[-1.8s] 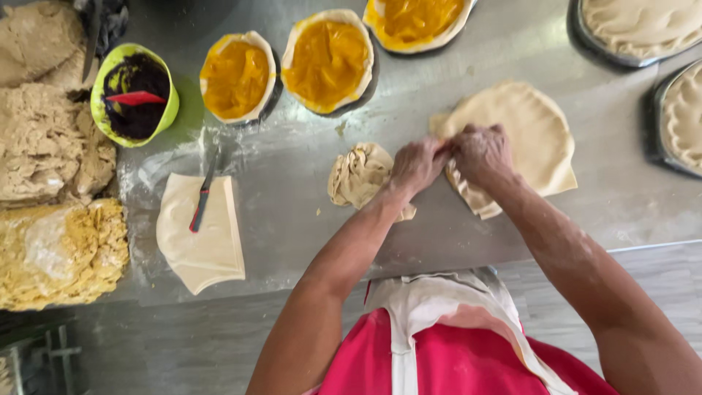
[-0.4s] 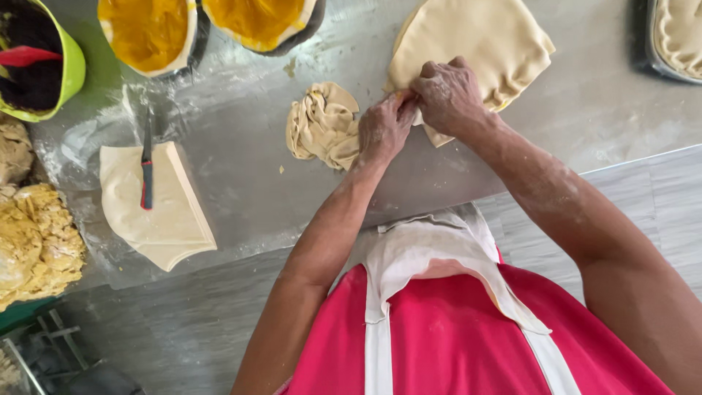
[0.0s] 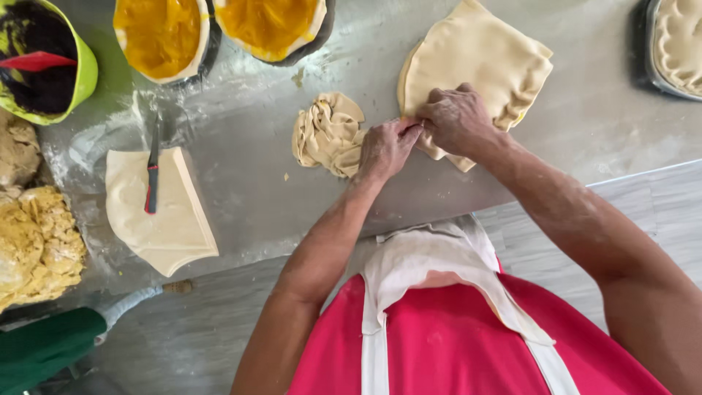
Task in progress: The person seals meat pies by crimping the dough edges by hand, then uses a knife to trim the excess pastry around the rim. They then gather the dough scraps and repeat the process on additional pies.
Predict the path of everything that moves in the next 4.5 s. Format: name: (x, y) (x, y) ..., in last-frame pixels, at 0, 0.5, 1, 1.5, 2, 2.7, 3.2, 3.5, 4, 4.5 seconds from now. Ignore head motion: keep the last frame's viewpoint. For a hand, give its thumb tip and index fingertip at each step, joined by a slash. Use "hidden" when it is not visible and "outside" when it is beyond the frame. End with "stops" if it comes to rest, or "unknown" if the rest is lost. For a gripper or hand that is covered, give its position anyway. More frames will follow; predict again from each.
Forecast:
pie with crimped top crust: (474, 79) (485, 75) (481, 93) (485, 98) (485, 106) (495, 72) (499, 78) (498, 91) (504, 91) (470, 107)
left hand: (420, 112)/(415, 110) (412, 107)/(412, 99) (421, 116)/(421, 103) (421, 114)/(420, 106) (432, 102)/(433, 94) (426, 110)/(426, 94) (438, 100)/(436, 92) (437, 103)/(436, 93) (443, 77)/(444, 60) (433, 145)/(430, 148)
right hand: (424, 120)/(422, 115) (430, 115)/(427, 110) (426, 120)/(422, 111) (423, 118)/(431, 113) (432, 108)/(439, 102) (445, 111)/(444, 99) (444, 97)/(444, 100) (444, 101)/(444, 98) (452, 79)/(451, 70) (514, 73)/(514, 63)

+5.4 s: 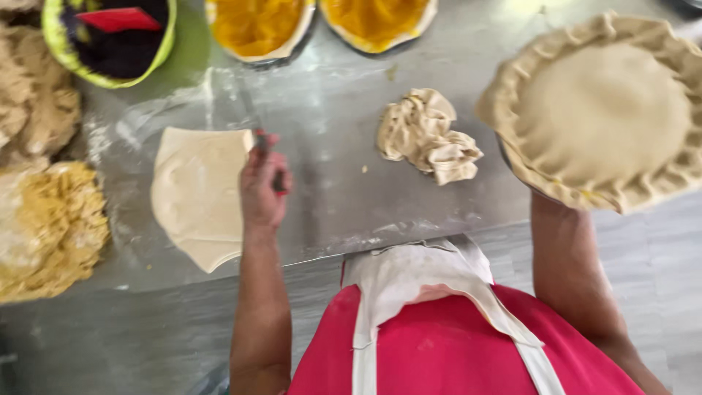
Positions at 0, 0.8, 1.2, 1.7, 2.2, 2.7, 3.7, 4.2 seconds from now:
pie with crimped top crust: (601, 112) (595, 110) (565, 134) (569, 136) (555, 146) (585, 137) (537, 180) (472, 142)
knife with red and black handle: (263, 145) (492, 115) (454, 105) (445, 130) (442, 117) (491, 143) (432, 92) (397, 128)
left hand: (274, 153)/(275, 140) (452, 125)/(430, 119) (436, 127)/(414, 122) (440, 138)/(420, 128) (441, 137)/(420, 126) (469, 155)/(448, 142) (430, 113)/(412, 112) (418, 148)/(419, 155)
right hand: (590, 82)/(546, 69) (593, 102)/(543, 82) (582, 105)/(528, 93) (591, 103)/(532, 91) (581, 113)/(523, 104) (589, 116)/(526, 106) (563, 125)/(501, 123) (583, 117)/(519, 115)

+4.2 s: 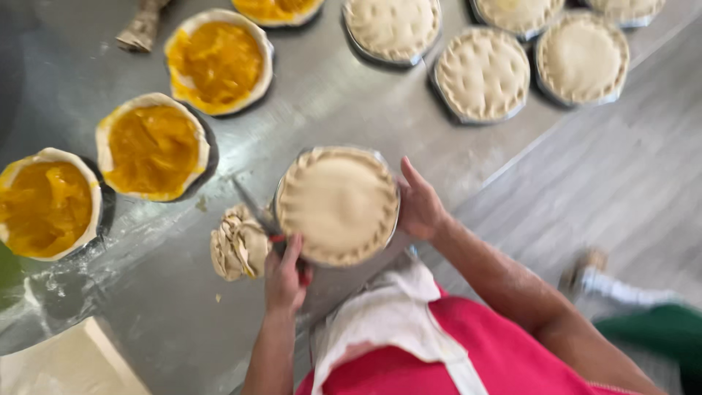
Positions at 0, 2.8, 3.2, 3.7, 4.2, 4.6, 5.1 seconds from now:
knife with red and black handle: (267, 225) (289, 307) (147, 383) outside stops
open pie with orange filling: (219, 63) (324, 88) (251, 227) (265, 258) stops
folded dough sheet: (68, 364) (68, 364) (68, 364) outside outside outside (201, 375)
left hand: (296, 230)/(303, 233) (278, 303)/(260, 295) outside outside outside outside (179, 368)/(164, 351)
right hand: (402, 153)/(362, 169) (362, 95)/(350, 95) (278, 234)/(268, 227) (291, 280)/(297, 275) (115, 365)/(92, 365) (143, 358)/(126, 343) (257, 301)/(256, 284)

